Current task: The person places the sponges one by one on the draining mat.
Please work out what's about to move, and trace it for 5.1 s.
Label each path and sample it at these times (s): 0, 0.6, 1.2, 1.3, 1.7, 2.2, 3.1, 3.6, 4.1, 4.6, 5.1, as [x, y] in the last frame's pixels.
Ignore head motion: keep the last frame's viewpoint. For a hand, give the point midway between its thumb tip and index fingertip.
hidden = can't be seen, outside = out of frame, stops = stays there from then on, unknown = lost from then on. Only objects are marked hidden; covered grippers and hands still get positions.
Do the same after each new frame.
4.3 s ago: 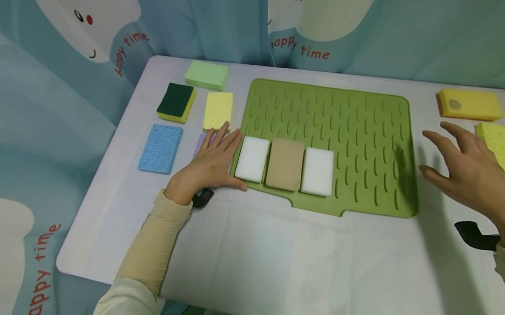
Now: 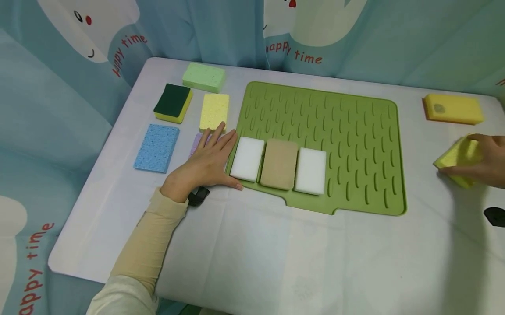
large yellow porous sponge: [461, 161] [459, 162] [464, 159] [463, 156] [453, 151] [437, 148] [414, 150] [401, 152] [393, 154] [387, 156] [383, 161]
right hand: [470, 150] [467, 149] [474, 144] [472, 142] [459, 138] [442, 138] [417, 145] [402, 149] [393, 154] [387, 158] [383, 161]

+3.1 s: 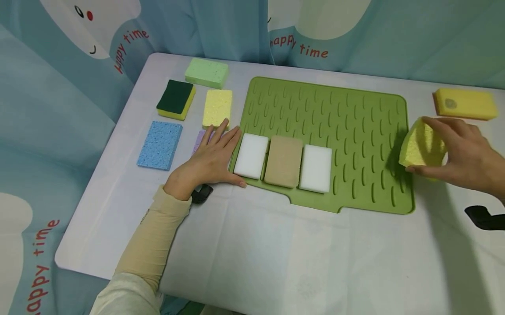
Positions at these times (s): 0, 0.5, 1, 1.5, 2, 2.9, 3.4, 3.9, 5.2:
large yellow porous sponge: [424, 148] [410, 150] [401, 151] [396, 154] [391, 159] [382, 163] [371, 169] [360, 173] [356, 176]
right hand: [427, 142] [412, 146] [401, 151] [395, 155] [391, 159] [380, 166] [369, 173] [358, 176] [353, 179]

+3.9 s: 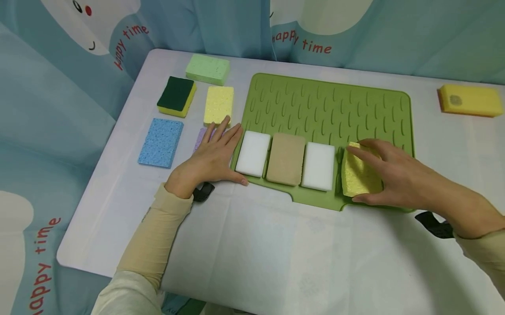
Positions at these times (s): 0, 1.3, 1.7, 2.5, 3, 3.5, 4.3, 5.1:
right hand: [361, 175] [356, 177] [355, 177] [355, 176] [367, 162] [387, 144] [433, 121] [467, 108]

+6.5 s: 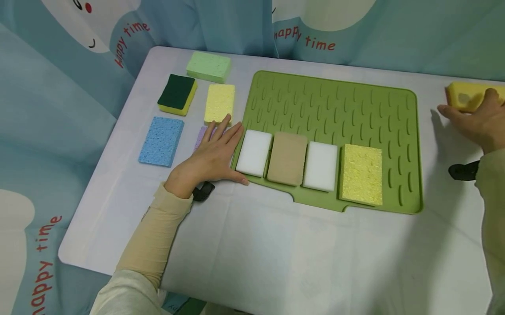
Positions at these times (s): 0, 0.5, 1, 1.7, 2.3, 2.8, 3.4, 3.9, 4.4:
golden yellow sponge with gray spot: hidden hidden hidden [470, 109] [468, 115] [466, 119] [468, 122] [463, 125] [451, 131]

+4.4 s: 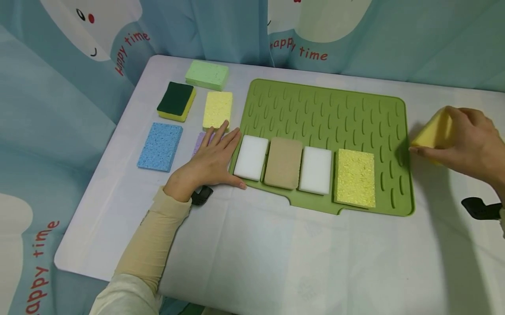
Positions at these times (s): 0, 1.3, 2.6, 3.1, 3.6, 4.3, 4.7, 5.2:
golden yellow sponge with gray spot: [436, 135] [424, 141] [424, 153] [422, 162] [408, 172] [399, 179] stops
right hand: [444, 127] [429, 136] [428, 153] [426, 162] [409, 171] [398, 179] [396, 180] [394, 182]

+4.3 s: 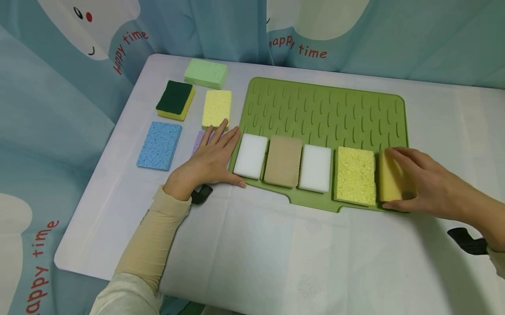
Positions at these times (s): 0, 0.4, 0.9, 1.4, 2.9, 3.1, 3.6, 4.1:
right hand: [398, 177] [396, 178] [394, 179] [394, 179] [426, 143] [425, 134] [417, 123] [415, 125]

